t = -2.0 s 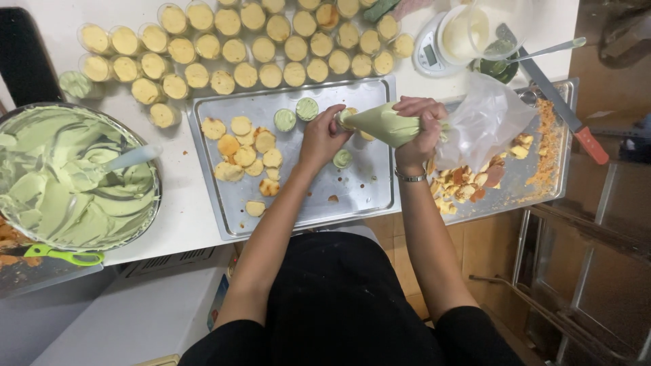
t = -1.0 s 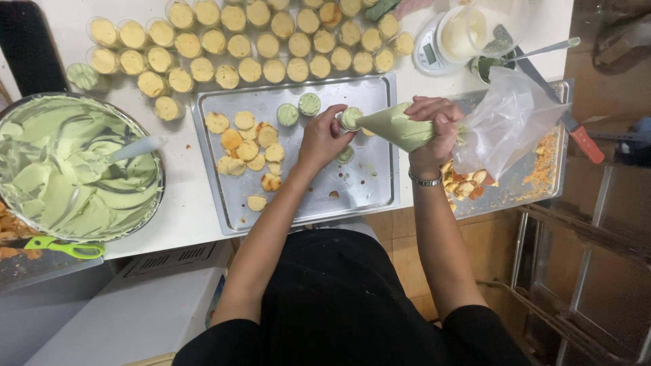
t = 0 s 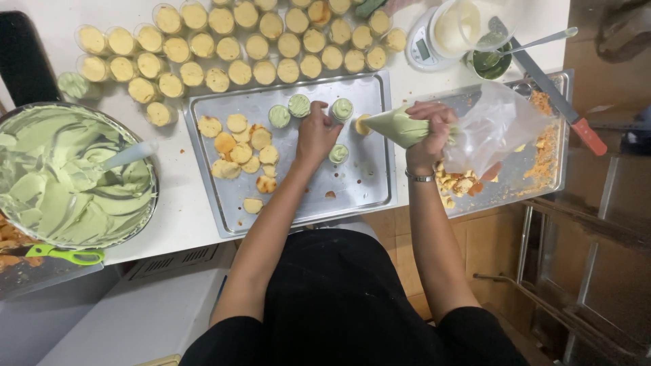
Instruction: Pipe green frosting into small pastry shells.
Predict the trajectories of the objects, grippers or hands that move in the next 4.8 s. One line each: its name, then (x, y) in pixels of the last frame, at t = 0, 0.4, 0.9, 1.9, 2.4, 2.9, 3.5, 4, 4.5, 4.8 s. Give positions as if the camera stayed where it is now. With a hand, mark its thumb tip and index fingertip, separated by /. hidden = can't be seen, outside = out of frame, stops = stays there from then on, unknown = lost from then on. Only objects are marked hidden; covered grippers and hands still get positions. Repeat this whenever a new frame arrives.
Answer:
piping bag of green frosting: (407, 126) (401, 131) (412, 130) (440, 116) (461, 96) (484, 111) (473, 151) (484, 160) (471, 164) (476, 170)
small clear cup of cake: (341, 109) (355, 100) stops
small clear cup of cake: (354, 61) (354, 61) (354, 61) (354, 61) (354, 61) (369, 88) (369, 124) (364, 138) (366, 142) (361, 140)
left hand: (343, 125)/(328, 105) (349, 140)/(346, 122) (354, 143)/(353, 120) (335, 132)/(333, 123) (354, 73)/(346, 46) (380, 104)/(371, 74) (375, 142)/(368, 106) (368, 153)/(366, 121) (369, 160)/(367, 125) (364, 156)/(361, 123)
right hand: (439, 117)/(427, 118) (429, 123)/(419, 126) (438, 121)/(428, 125) (486, 108)/(474, 110) (510, 94)/(496, 89) (560, 103)/(534, 102) (565, 148)/(529, 149) (578, 161)/(548, 162) (568, 166)/(534, 172) (568, 174)/(535, 178)

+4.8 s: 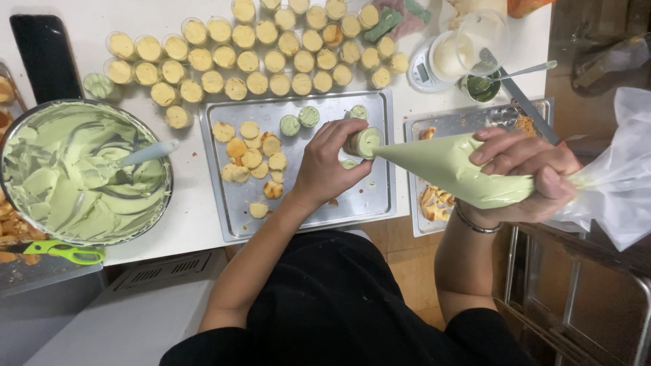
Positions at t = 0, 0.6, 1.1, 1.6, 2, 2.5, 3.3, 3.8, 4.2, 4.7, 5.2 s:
piping bag of green frosting: (468, 169) (469, 165) (512, 160) (466, 158) (472, 155) (475, 163) (490, 172) (492, 190) (503, 184) (492, 193) (503, 192)
small clear cup of cake: (364, 142) (365, 145) (323, 155) (332, 142) stops
small clear cup of cake: (342, 75) (342, 75) (342, 75) (342, 75) (342, 75) (346, 73) (381, 157) (377, 166) (379, 176) stops
left hand: (366, 159)/(364, 127) (368, 162)/(365, 129) (332, 169)/(323, 143) (335, 154)/(330, 130) (334, 112)/(330, 98) (342, 90)/(337, 63) (389, 171)/(382, 135) (382, 176)/(376, 141) (386, 185)/(380, 151) stops
right hand: (548, 169)/(519, 174) (557, 163)/(526, 166) (540, 139)/(531, 144) (491, 148)/(484, 138) (500, 151)/(485, 132) (510, 153)/(495, 140) (587, 172)/(553, 167) (594, 195)/(556, 195) (608, 190)/(560, 191) (599, 200)/(554, 202) (614, 200)/(569, 198)

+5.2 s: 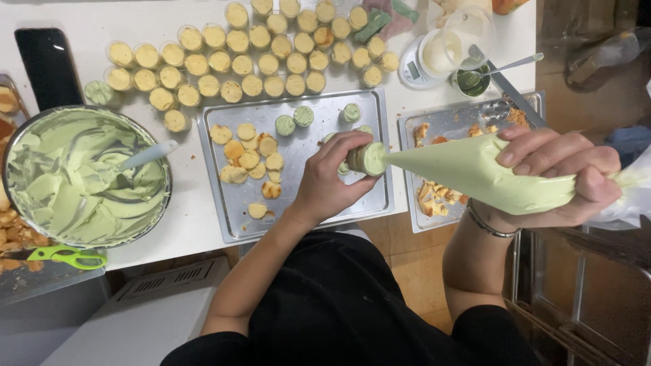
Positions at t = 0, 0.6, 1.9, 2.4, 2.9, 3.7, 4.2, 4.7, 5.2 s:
piping bag of green frosting: (491, 173) (519, 157) (491, 162) (471, 176) (472, 191) (475, 186) (477, 187) (521, 174) (523, 188)
small clear cup of cake: (369, 159) (304, 157) hidden hidden hidden hidden hidden (311, 156) (311, 156)
small clear cup of cake: (315, 81) (315, 81) (369, 133) (366, 162) (358, 164) (362, 173) (361, 170) (323, 110) (326, 109)
left hand: (378, 174)/(370, 138) (315, 167)/(303, 146) (376, 149)/(367, 119) (375, 177)/(366, 142) (363, 180)/(358, 144) (367, 187)/(365, 153) (366, 185)/(361, 150) (328, 124)/(322, 100) (332, 103)/(342, 79)
right hand: (596, 172)/(554, 174) (559, 141)/(549, 153) (579, 151)/(551, 152) (576, 177)/(539, 176) (571, 199)/(534, 201) (582, 189)/(537, 194) (583, 193)/(544, 199) (589, 165)/(569, 176) (586, 183)/(560, 201)

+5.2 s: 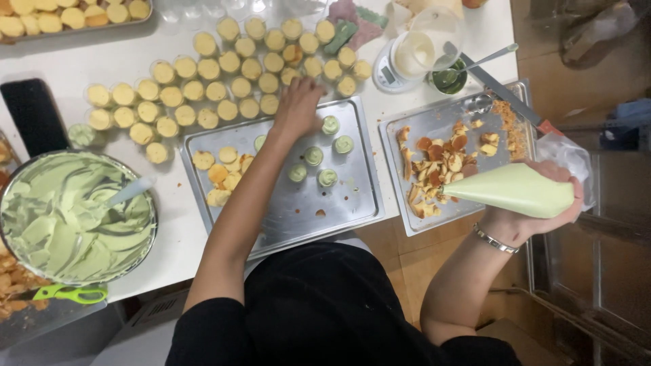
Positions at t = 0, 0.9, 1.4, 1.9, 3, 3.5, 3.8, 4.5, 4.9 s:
piping bag of green frosting: (516, 189) (487, 183) (478, 204) (484, 205) (478, 208) (519, 191) (517, 190) (489, 174) (521, 190)
small clear cup of cake: (346, 86) (387, 165) (382, 177) (380, 185) (377, 185) (352, 115) (351, 121) (354, 128) (357, 134)
small clear cup of cake: (361, 70) (361, 70) (361, 70) (361, 70) (361, 70) (361, 70) (361, 70) (385, 88) (402, 172)
left hand: (317, 119)/(324, 94) (392, 182)/(391, 148) (386, 193)/(386, 160) (385, 198)/(385, 168) (382, 200)/(382, 169) (354, 127)/(355, 105) (348, 126)/(354, 106) (385, 102)/(383, 76) (398, 192)/(405, 155)
right hand: (580, 181)/(555, 201) (581, 188)/(553, 181) (569, 209)/(536, 213) (582, 214)/(551, 216) (579, 216)/(546, 216) (579, 182)/(561, 197) (558, 178)/(542, 198) (521, 168)/(512, 156) (643, 184)/(607, 191)

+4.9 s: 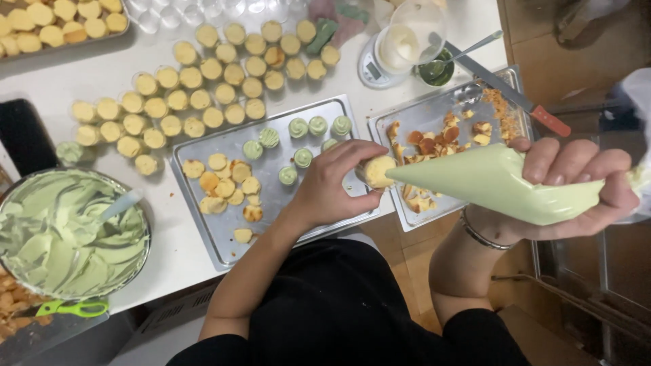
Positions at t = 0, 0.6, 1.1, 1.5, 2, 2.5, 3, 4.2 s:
piping bag of green frosting: (503, 181) (479, 213) (472, 217) (477, 221) (488, 218) (483, 216) (487, 222) (468, 179)
small clear cup of cake: (377, 171) (359, 201) (357, 202) (357, 200) (357, 204) (360, 209) (357, 207) (358, 156)
left hand: (378, 190)/(381, 152) (364, 215)/(367, 174) (364, 217)/(368, 175) (360, 216)/(364, 173) (357, 218)/(356, 181) (360, 222)/(361, 185) (356, 223)/(356, 184) (350, 118)/(338, 94)
right hand: (627, 169)/(589, 179) (603, 222)/(560, 225) (598, 226)/(554, 230) (602, 231)/(560, 237) (610, 225)/(566, 231) (571, 249)/(563, 236) (616, 235)/(565, 245) (493, 168)/(484, 144)

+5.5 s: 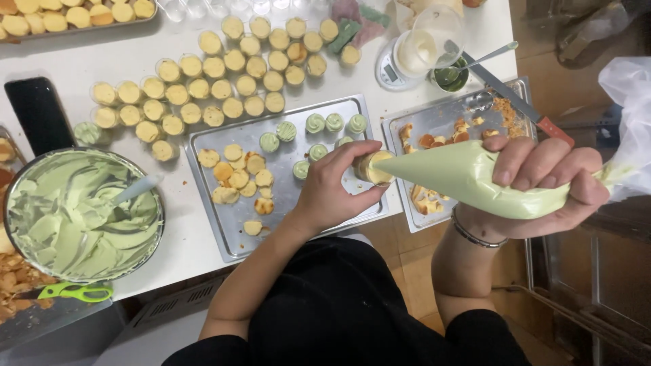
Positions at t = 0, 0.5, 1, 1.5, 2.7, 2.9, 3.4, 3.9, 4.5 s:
piping bag of green frosting: (485, 178) (484, 195) (492, 189) (489, 197) (457, 160) (458, 173) (468, 172) (513, 168) (470, 197)
small clear cup of cake: (376, 167) (367, 170) (372, 179) (371, 176) (318, 187) (318, 187) (318, 187) hidden hidden
small clear cup of cake: (294, 75) (294, 75) (294, 75) (294, 75) (294, 75) (294, 75) (301, 70) (365, 138) (349, 199)
left hand: (384, 185)/(377, 145) (376, 188)/(368, 150) (379, 193)/(374, 159) (378, 193)/(372, 156) (307, 137)/(296, 116) (306, 87)/(294, 59) (302, 84)/(293, 59) (372, 159)/(366, 126) (373, 202)/(363, 166)
right hand: (594, 172)/(554, 185) (597, 197)/(556, 207) (613, 195)/(567, 202) (603, 203)/(561, 214) (482, 149)/(474, 140) (482, 155)/(481, 153) (506, 154)/(500, 157) (617, 158)/(580, 172) (583, 201)/(542, 209)

